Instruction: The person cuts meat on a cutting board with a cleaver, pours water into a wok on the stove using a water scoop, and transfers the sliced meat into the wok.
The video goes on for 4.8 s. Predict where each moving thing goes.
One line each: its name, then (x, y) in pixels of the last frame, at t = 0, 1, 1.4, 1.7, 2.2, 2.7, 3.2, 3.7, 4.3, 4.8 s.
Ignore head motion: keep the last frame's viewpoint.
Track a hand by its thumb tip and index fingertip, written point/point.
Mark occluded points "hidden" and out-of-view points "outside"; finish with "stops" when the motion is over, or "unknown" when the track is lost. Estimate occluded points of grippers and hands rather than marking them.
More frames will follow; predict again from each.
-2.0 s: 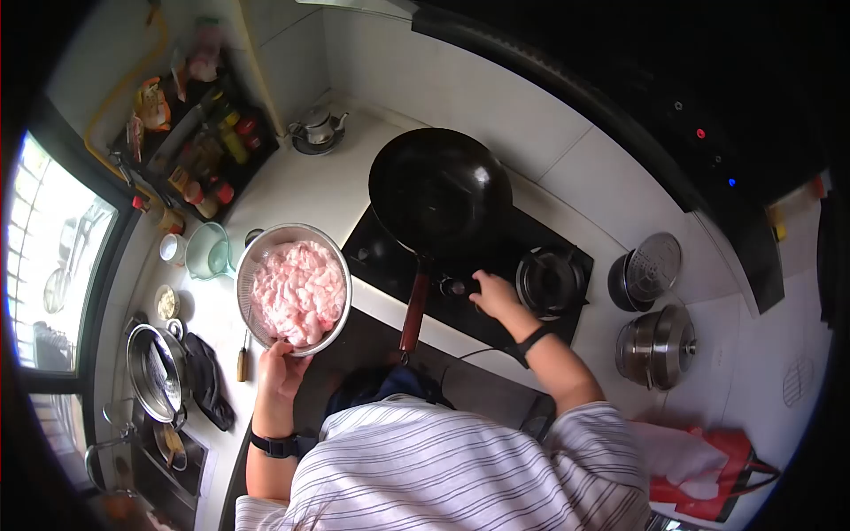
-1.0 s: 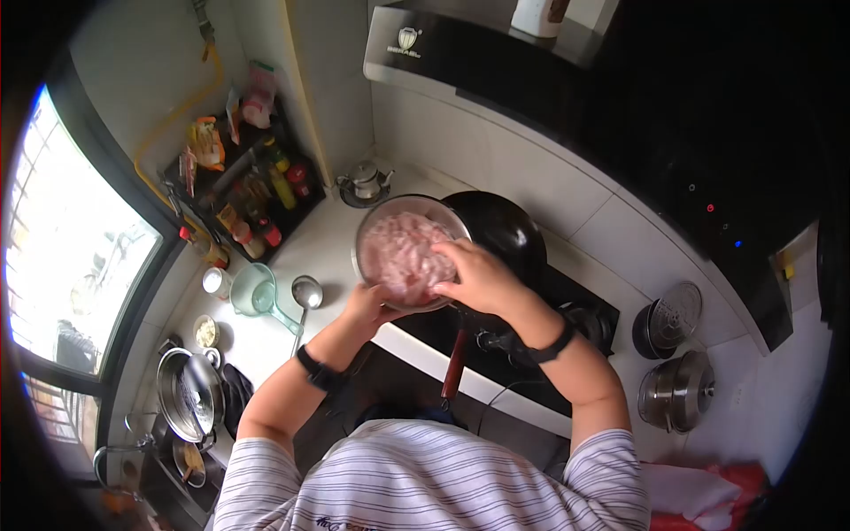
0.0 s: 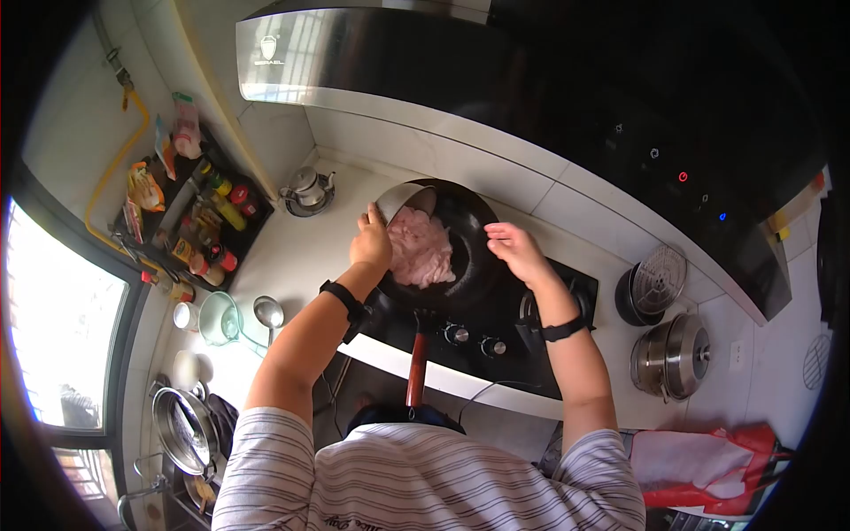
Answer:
steel colander bowl: (402, 212) (304, 240) (245, 370) (241, 410) (259, 429) (226, 391) stops
left hand: (378, 235)/(367, 205) (299, 292)/(285, 268) (257, 404)/(255, 389) (257, 439)/(246, 421) (269, 460)/(257, 441) (240, 415)/(245, 414) (261, 505)/(256, 498) (267, 506)/(263, 498) (267, 519)/(261, 512) (265, 506)/(260, 498)
right hand: (489, 244)/(487, 230) (525, 308)/(522, 289) (435, 375)/(435, 355) (290, 437)/(289, 433) (276, 431)/(276, 429) (394, 264)/(398, 262) (429, 241)/(424, 234) (450, 274)/(444, 276) (427, 253)/(420, 242) (414, 266)/(407, 260)

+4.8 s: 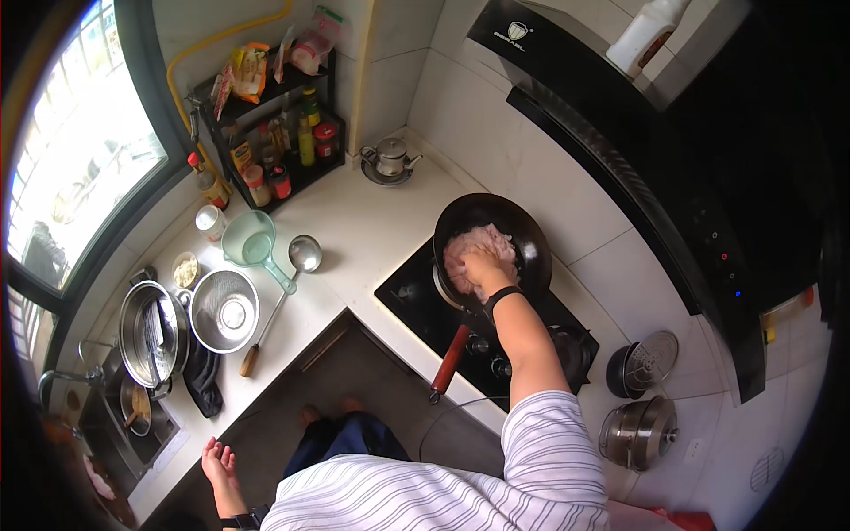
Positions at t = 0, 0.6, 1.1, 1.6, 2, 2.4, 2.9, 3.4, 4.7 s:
green plastic water scoop: (248, 238) (248, 238) (248, 238) (248, 238) (248, 238) (248, 238) (249, 241) (208, 238) (123, 393)
left hand: (213, 449)/(210, 439) (208, 446)/(204, 436) (205, 439)/(201, 429) (194, 418)/(191, 410) (171, 441)/(167, 433) (179, 490)/(174, 485) (153, 430)/(149, 422) (114, 398)/(110, 384) (110, 400)/(113, 397)
right hand: (469, 268)/(464, 261) (510, 240)/(515, 236) (526, 252)/(527, 250) (506, 305)/(511, 288) (254, 377)/(242, 367) (221, 383)/(218, 377) (276, 281)/(284, 258) (228, 307)/(231, 293) (141, 427)/(145, 417)

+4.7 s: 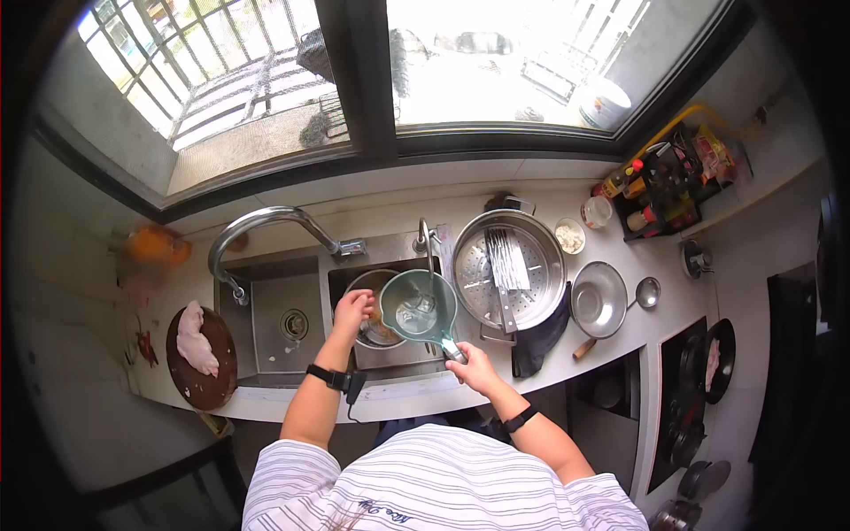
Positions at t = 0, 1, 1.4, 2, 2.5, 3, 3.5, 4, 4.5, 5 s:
green plastic water scoop: (418, 305) (424, 305) (424, 306) (425, 303) (422, 301) (420, 302) (419, 303) (418, 306) (549, 349) (736, 397)
left hand: (369, 296)/(374, 293) (395, 317)/(392, 305) (390, 313)/(390, 307) (369, 311)/(375, 307) (358, 317)/(364, 312) (350, 321)/(356, 316) (346, 324)/(351, 319) (339, 328)/(345, 324) (375, 321)/(378, 316) (409, 325)/(407, 315)
right hand: (447, 363)/(451, 351) (450, 366)/(453, 355) (450, 365)/(452, 354) (451, 361)/(452, 353) (448, 358)/(449, 347) (445, 356)/(446, 345) (442, 356)/(443, 345) (443, 361)/(445, 350) (568, 421)/(563, 409) (712, 422)/(714, 419)

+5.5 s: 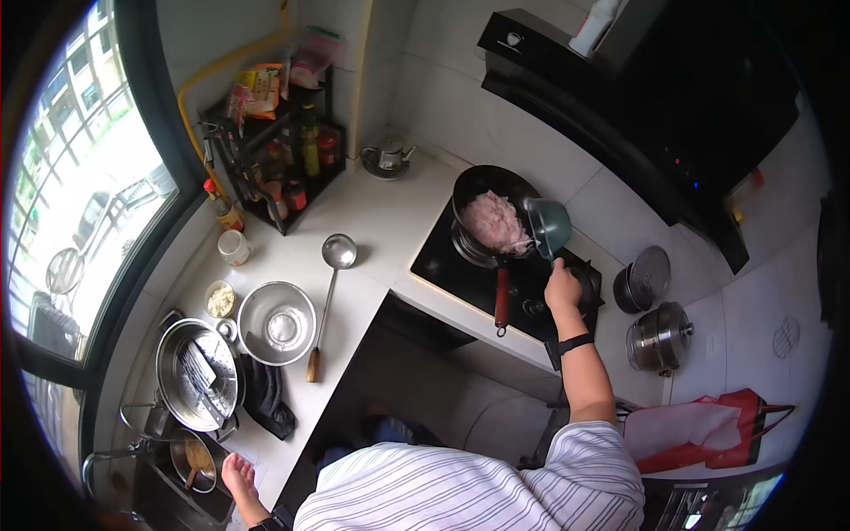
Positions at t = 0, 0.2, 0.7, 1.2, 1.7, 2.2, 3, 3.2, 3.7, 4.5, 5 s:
green plastic water scoop: (549, 226) (547, 219) (352, 258) (288, 338) (222, 424) (171, 461) (172, 442) (185, 446) (187, 443) (194, 446) (198, 448)
stove knob: hidden hidden (540, 280) (509, 293) hidden hidden hidden hidden hidden hidden hidden
left hand: (230, 456)/(231, 453) (250, 426)/(253, 426) (401, 317)/(393, 305) (294, 404)/(299, 403) (249, 463)/(255, 459) (194, 461)/(199, 460) (168, 474)/(170, 474) (153, 452)/(153, 449) (148, 456)/(145, 451) (174, 401)/(172, 385) (161, 400)/(162, 387)
right hand: (557, 276)/(559, 269) (558, 272)/(561, 263) (433, 336)/(431, 319) (511, 297)/(513, 287) (488, 325)/(491, 321) (261, 442)/(258, 442) (190, 464)/(193, 467) (204, 471)/(206, 472) (209, 468)/(210, 469) unknown

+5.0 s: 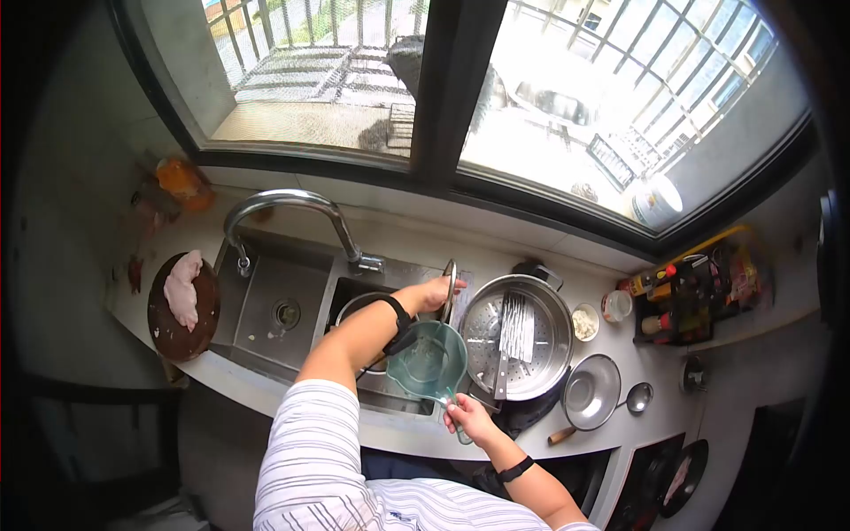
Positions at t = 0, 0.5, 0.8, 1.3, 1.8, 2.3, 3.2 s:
green plastic water scoop: (426, 360) (420, 354) (318, 325) (284, 311) (281, 308) (263, 307) hidden
steel cleaver: (515, 333) (515, 333) (515, 333) (515, 333) (515, 333) (507, 334) (168, 287)
left hand: (461, 294)/(468, 285) (418, 324)/(426, 315) (289, 338)/(290, 321) (267, 318)/(268, 313) (258, 310)/(262, 308) (252, 272)/(256, 266) (167, 295)/(169, 294)
right hand: (448, 407)/(446, 410) (415, 404)/(414, 405) (312, 378)/(312, 375) (385, 288)/(384, 259) (456, 376)/(460, 364) (518, 365)/(536, 349) (179, 323)/(183, 324)

